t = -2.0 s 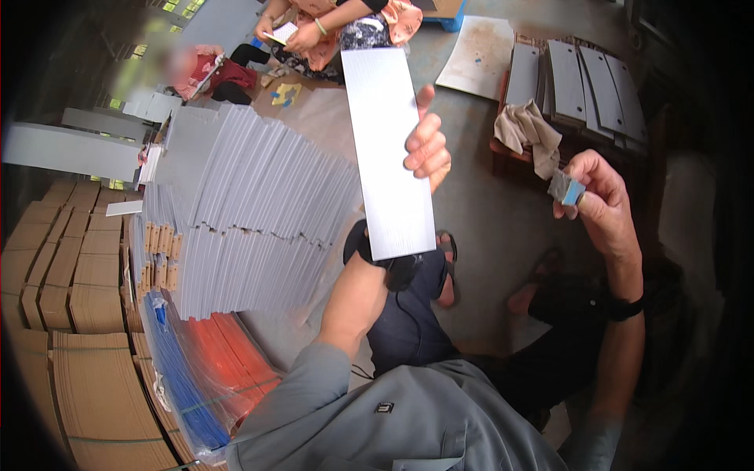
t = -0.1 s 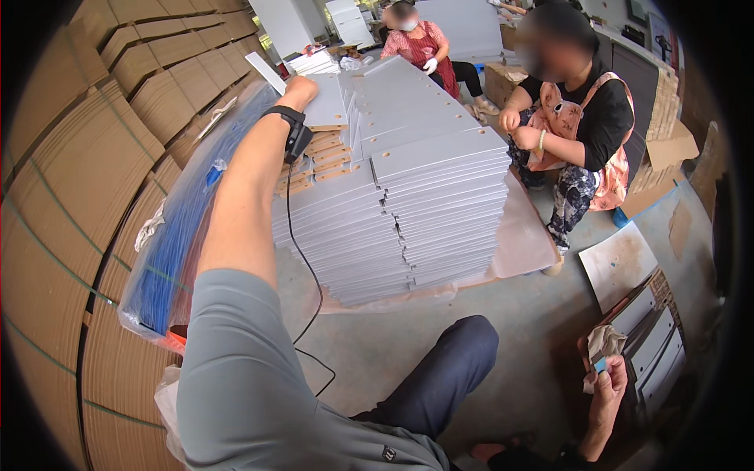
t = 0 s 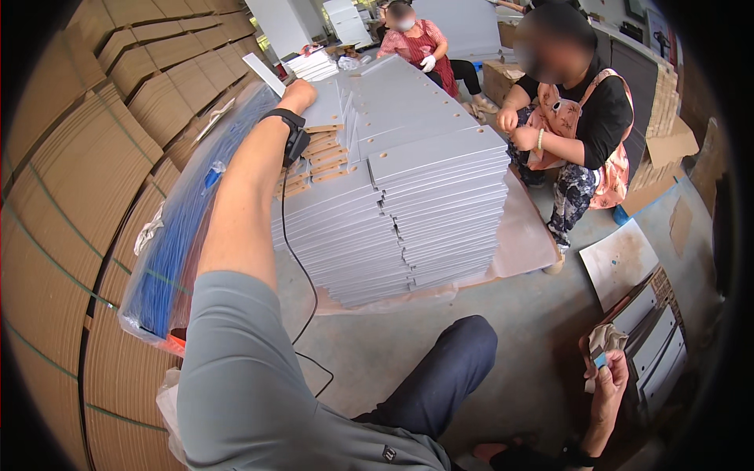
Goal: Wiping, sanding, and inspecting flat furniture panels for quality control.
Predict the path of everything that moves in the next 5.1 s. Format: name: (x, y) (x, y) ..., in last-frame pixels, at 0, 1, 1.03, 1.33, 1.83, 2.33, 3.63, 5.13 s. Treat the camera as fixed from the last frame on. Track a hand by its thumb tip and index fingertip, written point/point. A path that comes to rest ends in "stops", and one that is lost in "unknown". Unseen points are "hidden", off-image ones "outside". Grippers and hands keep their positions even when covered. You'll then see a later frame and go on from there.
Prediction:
gray furniture panel: (634, 313) (634, 313) (634, 313) (634, 313) (634, 313) (634, 313) (633, 329) (589, 378)
small blue sanding block: (600, 361) (590, 376) (593, 378) (610, 405) (614, 420) stops
beige wiping cloth: (607, 340) (607, 340) (607, 340) (607, 340) (601, 351) (566, 347) (604, 336) (651, 332)
left hand: (312, 88)/(304, 90) (528, 279)/(543, 263) (546, 315)/(560, 302) (586, 374)/(588, 364) (590, 360)/(589, 352) (609, 317)/(606, 303) (596, 329)/(594, 330) (569, 353)/(577, 391)
right hand: (604, 365)/(605, 358) (583, 382)/(585, 376) (585, 384)/(587, 378) (600, 410)/(606, 407) (608, 425)/(618, 421) (568, 371)/(575, 362) (607, 354)/(624, 346) (647, 364)/(670, 353)

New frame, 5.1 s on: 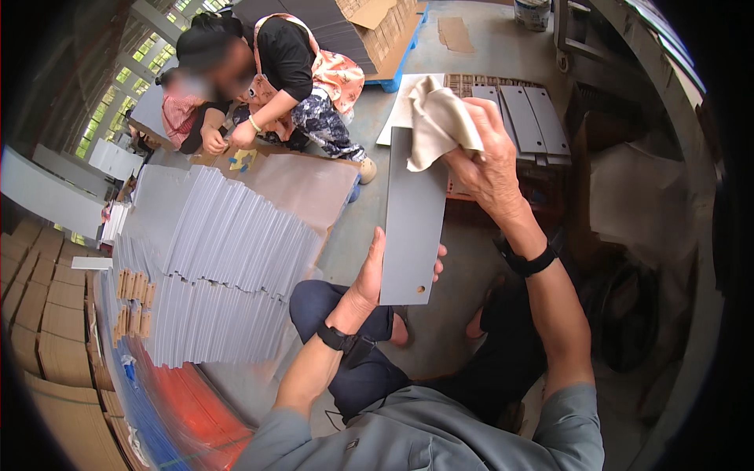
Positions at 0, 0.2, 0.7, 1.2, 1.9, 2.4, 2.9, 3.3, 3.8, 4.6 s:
gray furniture panel: (413, 214) (383, 181) (360, 178) (421, 205) (391, 191) (418, 223) (366, 209) (358, 188) (345, 200) (422, 211)
beige wiping cloth: (438, 121) (373, 214) (421, 240) (470, 119) (382, 270) (449, 137) (385, 298) (374, 255) (407, 278) (489, 112)
left hand: (371, 222)/(432, 230) (350, 203)/(405, 201) (331, 189)/(389, 179) (378, 219)/(436, 225) (409, 242)/(418, 212) (416, 223)/(463, 234) (371, 209)/(394, 203) (368, 199)/(386, 197) (356, 193)/(379, 197) (402, 212)/(418, 235)
right hand: (445, 145)/(452, 110) (401, 238)/(387, 220) (433, 250)/(422, 231) (466, 116)/(468, 98) (407, 266)/(392, 257) (448, 130)/(449, 106) (409, 293)/(388, 278) (402, 263)/(378, 239) (425, 283)/(397, 265) (484, 109)/(490, 88)

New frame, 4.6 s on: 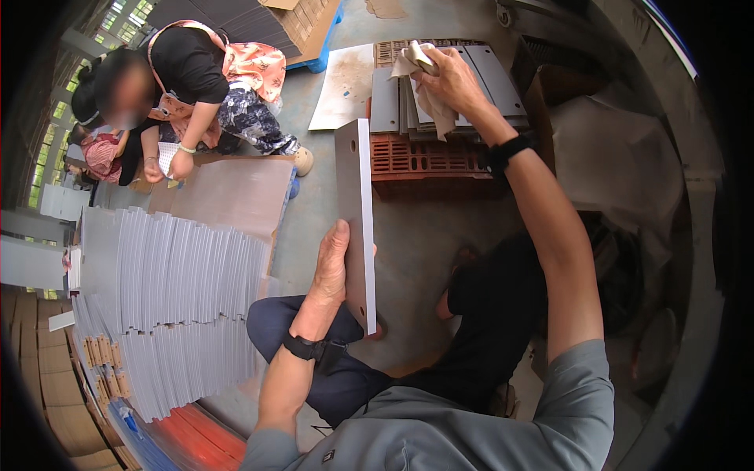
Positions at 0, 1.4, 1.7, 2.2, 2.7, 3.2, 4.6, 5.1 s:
gray furniture panel: (356, 224) (383, 234) (377, 245) (377, 263) (380, 271) hidden (382, 273) (360, 255)
small blue sanding block: hidden (471, 105) (448, 106) (429, 140) (413, 166) (412, 170) (413, 158) (453, 103)
left hand: (337, 219)/(361, 239) (374, 258)/(346, 260) (367, 268)/(342, 269) (363, 287)/(334, 287) (367, 290)/(334, 290) unknown
right hand: (418, 77)/(424, 53) (478, 123)/(463, 109) (454, 124)/(447, 111) (432, 152)/(417, 119) (417, 180)/(399, 153) (415, 184)/(396, 161) (415, 174)/(400, 148) (458, 114)/(450, 91)

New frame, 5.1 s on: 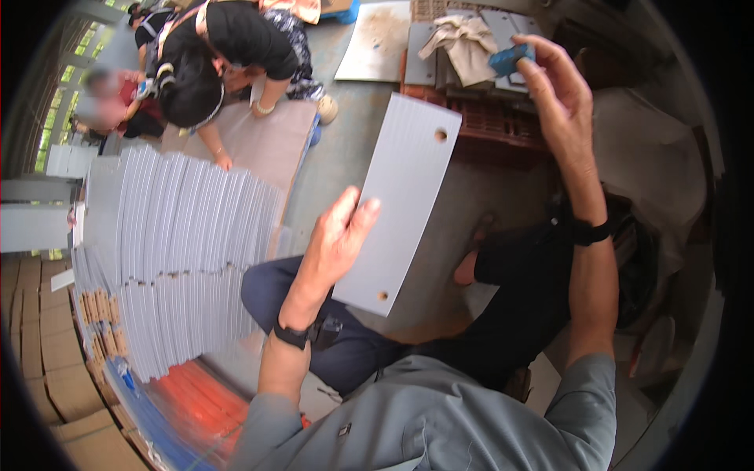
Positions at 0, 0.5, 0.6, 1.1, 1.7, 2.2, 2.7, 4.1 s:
gray furniture panel: (399, 203) (372, 184) (367, 181) (213, 182) (71, 275) (82, 271) hidden hidden
small blue sanding block: (511, 60) (520, 61) (516, 60) (502, 57) (469, 75) (463, 82) (454, 96) (530, 132)
left hand: (378, 204)/(354, 220) (350, 174)/(349, 195) (346, 173)/(350, 185) (190, 195)/(212, 193) (60, 279)/(66, 286) (75, 278)/(79, 285) (106, 229)/(104, 216) (420, 81)/(397, 75)
right hand: (524, 68)/(517, 44) (531, 61)/(523, 40) (528, 60)/(519, 40) (519, 59)/(508, 43) (479, 74)/(469, 60) (472, 80)/(465, 65) (467, 92)/(468, 80) (544, 130)/(544, 125)

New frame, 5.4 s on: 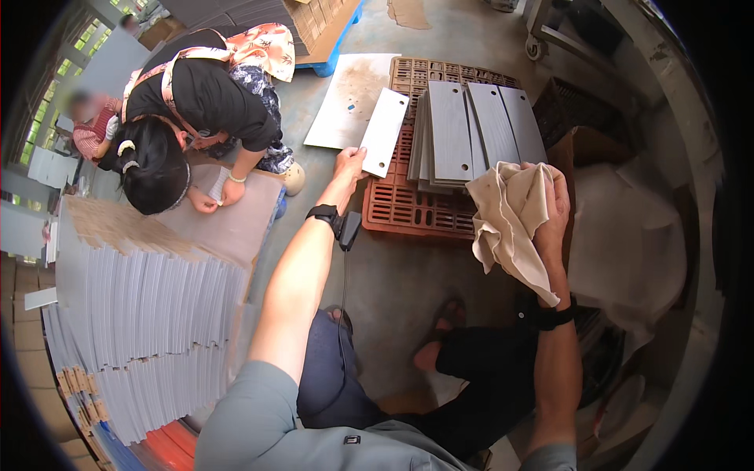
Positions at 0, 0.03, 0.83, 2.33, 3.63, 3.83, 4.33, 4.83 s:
gray furniture panel: (383, 132) (380, 132) (394, 347) (316, 284) (333, 339) (344, 351) (341, 340) (326, 344)
beige wiping cloth: (512, 224) (513, 223) (438, 236) (307, 251) (353, 242) (445, 185) (487, 230) (362, 266)
left hand: (361, 149)/(357, 152) (362, 147)/(362, 152) (344, 361)/(341, 341) (305, 290)/(309, 268) (292, 320)/(359, 308) (288, 350)/(367, 328) (285, 336)/(368, 329) (278, 328)/(365, 323)
right hand: (537, 169)/(530, 167) (542, 170)/(534, 168) (453, 181)/(449, 203) (335, 307)/(317, 294) (351, 207)/(339, 162) (465, 135)/(458, 129) (572, 168)/(529, 108) (341, 270)/(365, 207)

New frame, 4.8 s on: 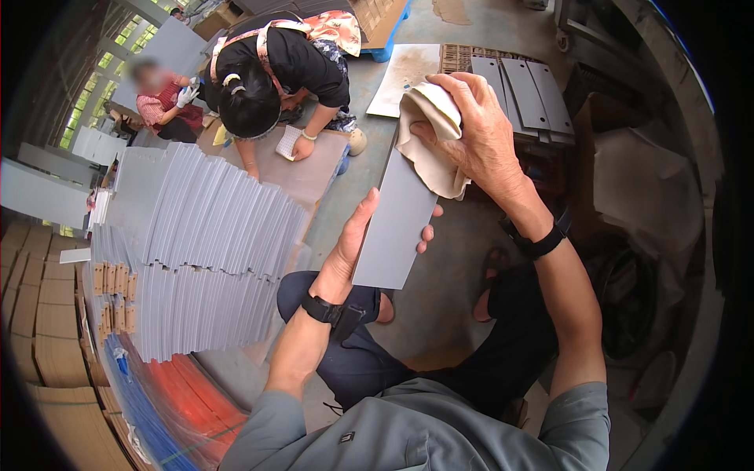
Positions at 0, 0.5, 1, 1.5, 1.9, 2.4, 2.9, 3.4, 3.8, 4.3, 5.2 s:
gray furniture panel: (399, 203) (380, 172) (380, 176) (368, 172) (388, 158) (409, 232) (442, 232) (206, 238) (68, 292) (92, 292) hidden
beige wiping cloth: (431, 135) (405, 182) (445, 152) (429, 308) (382, 244) (419, 148) (482, 66) (455, 91) (454, 101) (445, 109) (420, 205)
left hand: (364, 182)/(430, 201) (347, 175)/(385, 171) (344, 171)/(402, 172) (324, 174)/(387, 164) (333, 191)/(377, 191) (387, 195)/(440, 201) (440, 306)/(409, 241) (246, 292)/(180, 275) (86, 307)/(80, 317) (83, 289)/(92, 285) (176, 264)/(162, 245)
right hand: (418, 129)/(435, 81) (396, 219)/(390, 209) (438, 141)/(450, 123) (417, 305)/(404, 294) (390, 203)/(380, 192) (449, 123)/(432, 92) (482, 85)/(481, 67) (466, 73)/(451, 82) (466, 85)/(452, 96) (457, 94)/(446, 103) (419, 187)/(430, 184)

